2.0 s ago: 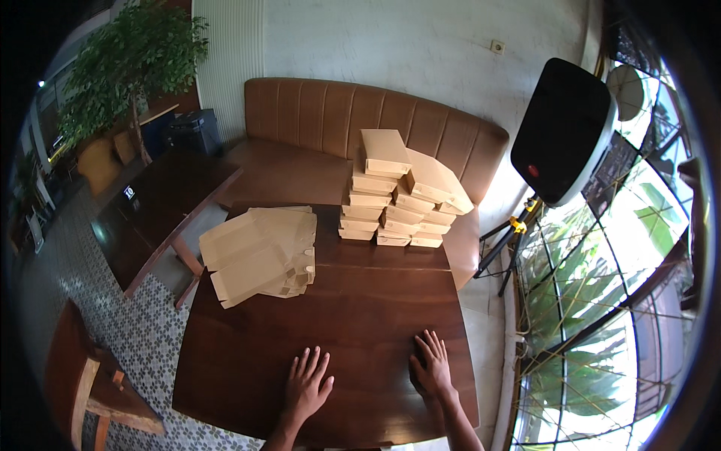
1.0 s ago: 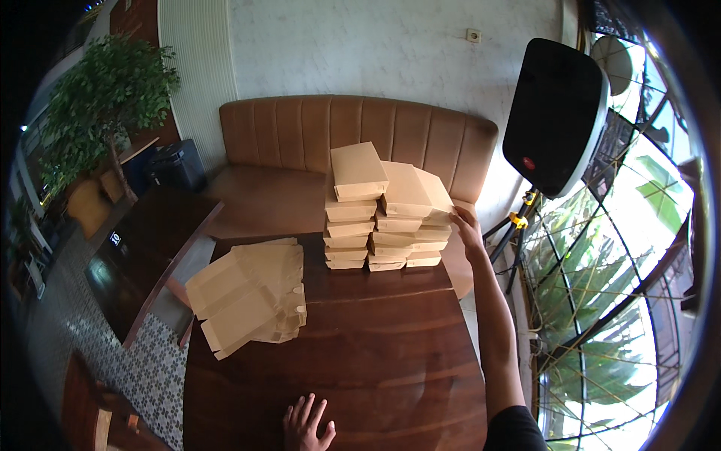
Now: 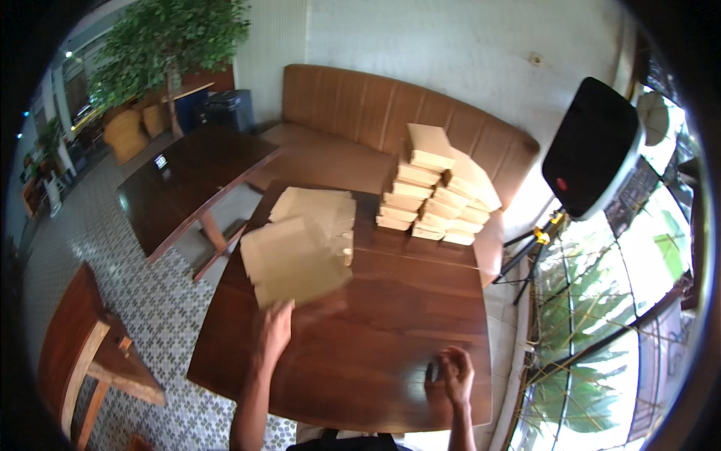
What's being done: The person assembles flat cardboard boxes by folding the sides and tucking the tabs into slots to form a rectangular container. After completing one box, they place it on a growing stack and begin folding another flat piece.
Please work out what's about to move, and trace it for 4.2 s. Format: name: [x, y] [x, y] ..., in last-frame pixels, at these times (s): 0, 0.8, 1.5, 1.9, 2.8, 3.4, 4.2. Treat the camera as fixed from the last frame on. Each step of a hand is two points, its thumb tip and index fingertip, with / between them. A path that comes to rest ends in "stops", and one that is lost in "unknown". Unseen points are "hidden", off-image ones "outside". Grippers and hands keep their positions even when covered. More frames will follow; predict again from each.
flat brown cardboard box blank: [293, 263] [347, 341] [386, 337] [386, 336] [380, 329] [376, 325] [376, 322]
left hand: [291, 309]/[294, 303] [339, 389]/[324, 363] [350, 381]/[355, 359] [361, 389]/[359, 364] [362, 391]/[360, 378] [399, 341]/[406, 333] [401, 341]/[406, 331]
right hand: [444, 359]/[449, 348] [429, 366]/[437, 354] [434, 365]/[440, 352] [425, 372]/[429, 358] [414, 375]/[421, 356] [403, 357]/[416, 333] [395, 373]/[416, 344]

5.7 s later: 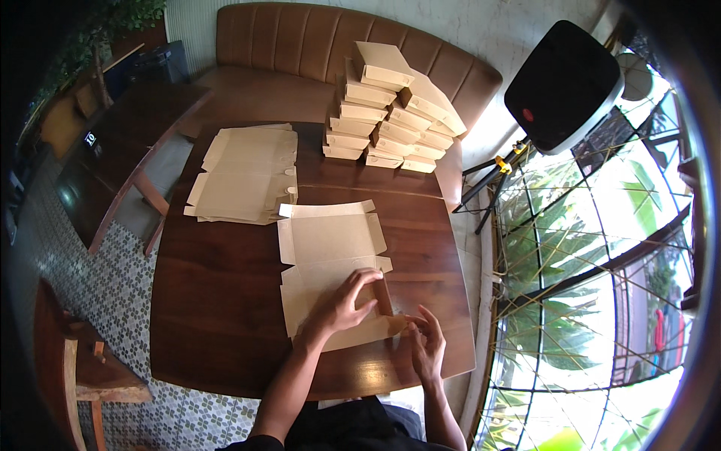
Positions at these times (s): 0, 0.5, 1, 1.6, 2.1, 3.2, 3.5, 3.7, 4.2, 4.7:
flat brown cardboard box blank: [335, 268] [331, 270] [330, 268] [328, 269] [333, 283] [328, 306] stops
left hand: [377, 302]/[380, 275] [383, 319]/[388, 291] [382, 319]/[390, 285] [381, 314]/[385, 282] [343, 314]/[345, 292] [356, 312]/[360, 284] [357, 312]/[360, 284] [354, 312]/[361, 283] [352, 313]/[357, 283] [329, 290]/[320, 260]
right hand: [410, 326]/[417, 309] [386, 346]/[386, 331] [382, 355]/[388, 326] [387, 359]/[394, 332] [391, 272]/[397, 262] [359, 315]/[368, 287] [355, 314]/[368, 281] [356, 320]/[370, 287] [357, 315]/[366, 292] [355, 277]/[354, 262]

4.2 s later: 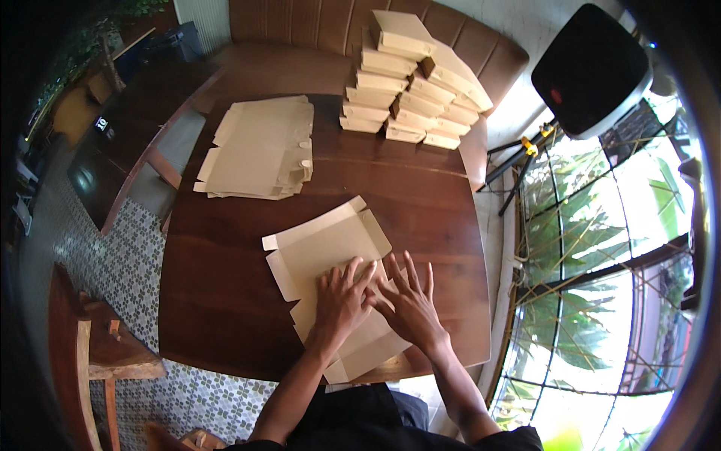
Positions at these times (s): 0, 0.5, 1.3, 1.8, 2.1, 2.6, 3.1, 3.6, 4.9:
flat brown cardboard box blank: [340, 284] [340, 283] [342, 288] [343, 289] [341, 287] [343, 287] [351, 276] [352, 281] [355, 283]
left hand: [367, 294]/[372, 263] [343, 270]/[334, 238] [357, 246]/[357, 220] [359, 242]/[356, 217] [360, 241]/[357, 213] [359, 237]/[355, 211] [344, 231]/[334, 208] [354, 234]/[341, 206] [304, 255]/[291, 235]
right hand: [371, 297]/[382, 272] [370, 256]/[371, 240] [354, 246]/[365, 220] [366, 272]/[378, 243] [350, 252]/[363, 218] [365, 271]/[376, 249] [364, 188]/[365, 185] [356, 206]/[354, 193] [320, 258]/[320, 228]

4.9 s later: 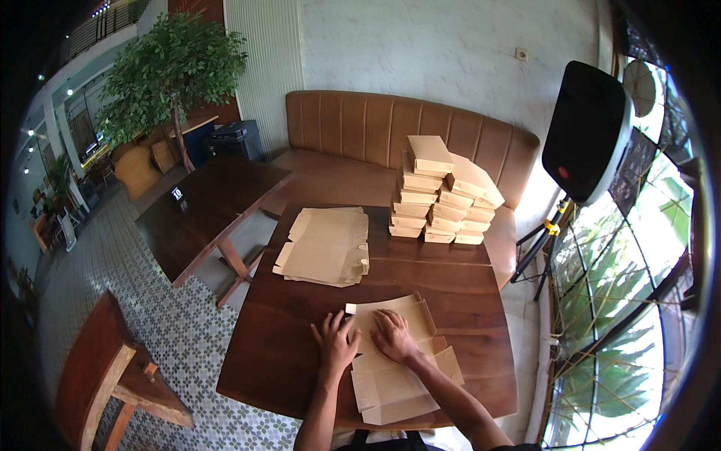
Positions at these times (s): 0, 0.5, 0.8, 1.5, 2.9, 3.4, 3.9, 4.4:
flat brown cardboard box blank: [400, 354] [401, 356] [400, 355] [400, 355] [403, 385] [399, 390] stops
left hand: [359, 332]/[350, 316] [367, 331]/[357, 310] [363, 331]/[357, 313] [363, 324]/[352, 306] [351, 350]/[361, 345] [366, 361]/[363, 344] [384, 363]/[373, 341] [390, 360]/[386, 339]
right hand: [373, 332]/[374, 310] [370, 334]/[375, 310] [366, 327]/[363, 310] [369, 324]/[364, 307] [422, 332]/[416, 328] [430, 352]/[417, 337] [438, 355]/[418, 336] [431, 355]/[418, 336]

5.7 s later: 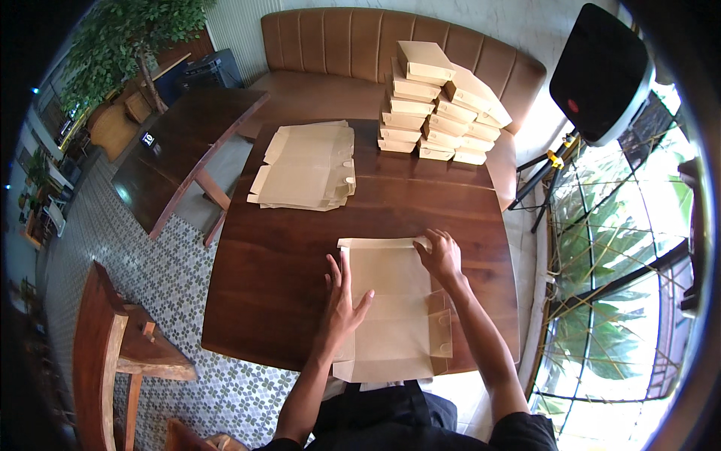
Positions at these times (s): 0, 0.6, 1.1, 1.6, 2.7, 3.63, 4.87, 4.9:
flat brown cardboard box blank: [392, 307] [387, 309] [382, 307] [389, 308] [386, 307] [377, 308] stops
left hand: [371, 288]/[339, 253] [368, 284]/[357, 264] [353, 274]/[348, 255] [355, 314]/[346, 292] [417, 309]/[421, 290] [415, 315]/[422, 287] [415, 303]/[404, 271] [415, 301]/[404, 270]
right hand: [416, 245]/[422, 235] [357, 274]/[353, 258] [359, 279]/[366, 238] [361, 276]/[363, 244] [412, 332]/[428, 298] [414, 356]/[414, 337] [439, 373]/[440, 355] [434, 375]/[435, 357]

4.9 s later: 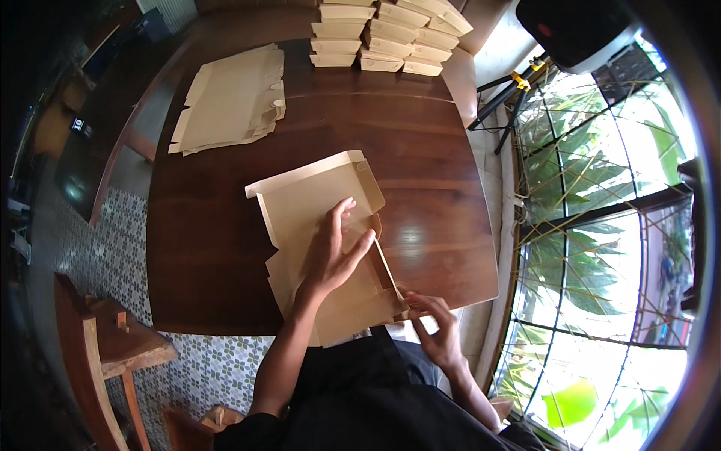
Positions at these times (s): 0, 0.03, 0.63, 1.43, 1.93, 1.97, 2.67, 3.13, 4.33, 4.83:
flat brown cardboard box blank: [326, 246] [327, 246] [323, 226] [337, 226] [343, 237] [345, 237] [328, 242] [327, 243] stops
left hand: [369, 236]/[352, 199] [369, 234]/[352, 197] [381, 280]/[348, 238] [299, 263]/[254, 224] [351, 252]/[341, 220] [350, 252]/[340, 217] [347, 220]/[341, 189] [337, 203]/[335, 177] [336, 206]/[342, 176] [350, 218]/[329, 178]
right hand: [410, 317]/[408, 296] [404, 320]/[403, 299] [388, 323]/[384, 292] [372, 250]/[368, 218] [380, 282]/[373, 256] [378, 286]/[371, 258] [369, 216]/[376, 192] [345, 241]/[345, 204] [359, 226]/[371, 202] [365, 248]/[360, 225]

